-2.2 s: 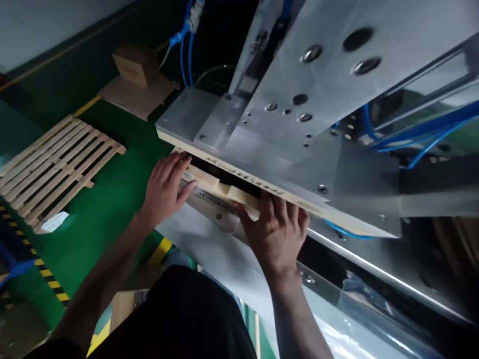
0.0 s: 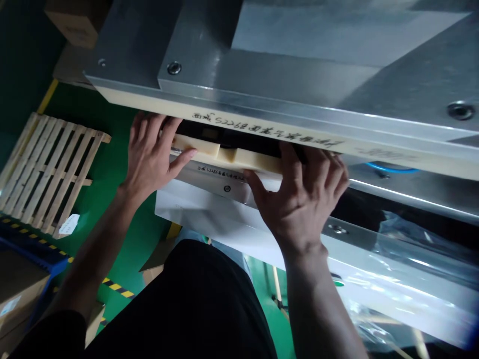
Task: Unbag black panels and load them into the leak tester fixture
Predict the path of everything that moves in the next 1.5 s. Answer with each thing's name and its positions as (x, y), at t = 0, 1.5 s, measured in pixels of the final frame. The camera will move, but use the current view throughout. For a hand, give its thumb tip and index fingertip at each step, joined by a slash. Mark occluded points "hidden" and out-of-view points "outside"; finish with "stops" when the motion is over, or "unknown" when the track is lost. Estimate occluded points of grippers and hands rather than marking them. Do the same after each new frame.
left hand: (198, 152)/(183, 117) (248, 267)/(259, 265)
right hand: (248, 172)/(279, 139) (304, 315)/(305, 317)

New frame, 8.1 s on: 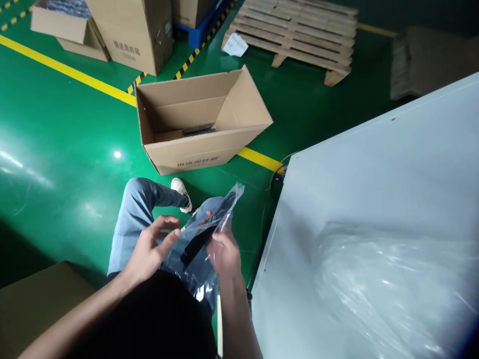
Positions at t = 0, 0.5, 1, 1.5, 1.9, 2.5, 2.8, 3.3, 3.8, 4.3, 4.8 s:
black plastic switch panel: (204, 234) (214, 219) (204, 246) (206, 245) (205, 230) (199, 230) (193, 243) (191, 232) (194, 240) (185, 235) (169, 219)
clear plastic bag: (204, 244) (220, 211) (211, 251) (210, 253) (211, 253) (215, 244) (208, 256) (221, 232) (232, 226) (224, 213) (206, 203)
left hand: (181, 228)/(181, 224) (202, 230)/(209, 220) (200, 214)/(200, 221) (207, 224)/(204, 222) (218, 228)/(214, 220) (206, 228)/(206, 213) (206, 237)/(209, 226) (197, 228)/(195, 217) (194, 244)/(192, 223) (183, 238)/(180, 219) (163, 207)/(164, 199)

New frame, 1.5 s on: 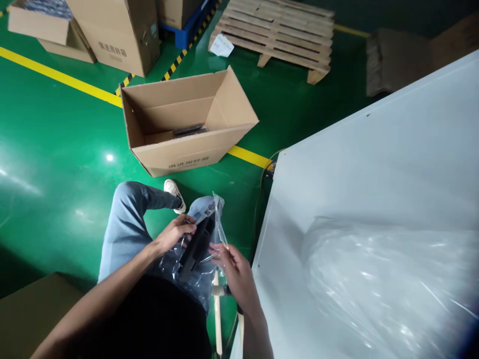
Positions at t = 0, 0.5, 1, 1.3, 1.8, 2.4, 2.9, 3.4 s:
black plastic switch panel: (196, 246) (195, 231) (188, 232) (181, 246) (179, 235) (181, 243) (170, 239) (153, 224)
clear plastic bag: (201, 254) (201, 254) (203, 246) (197, 258) (208, 233) (216, 227) (208, 214) (191, 206)
left hand: (197, 225)/(194, 223) (207, 228)/(204, 220) (194, 229)/(195, 215) (194, 238)/(198, 228) (183, 231)/(183, 219) (179, 248)/(178, 226) (167, 243)/(165, 222) (146, 213)/(149, 203)
right hand: (220, 244)/(213, 245) (214, 249)/(220, 232) (234, 225)/(234, 220) (237, 229)/(236, 224) (251, 237)/(248, 234) (269, 247)/(260, 213) (284, 213)/(265, 189) (219, 242)/(210, 221)

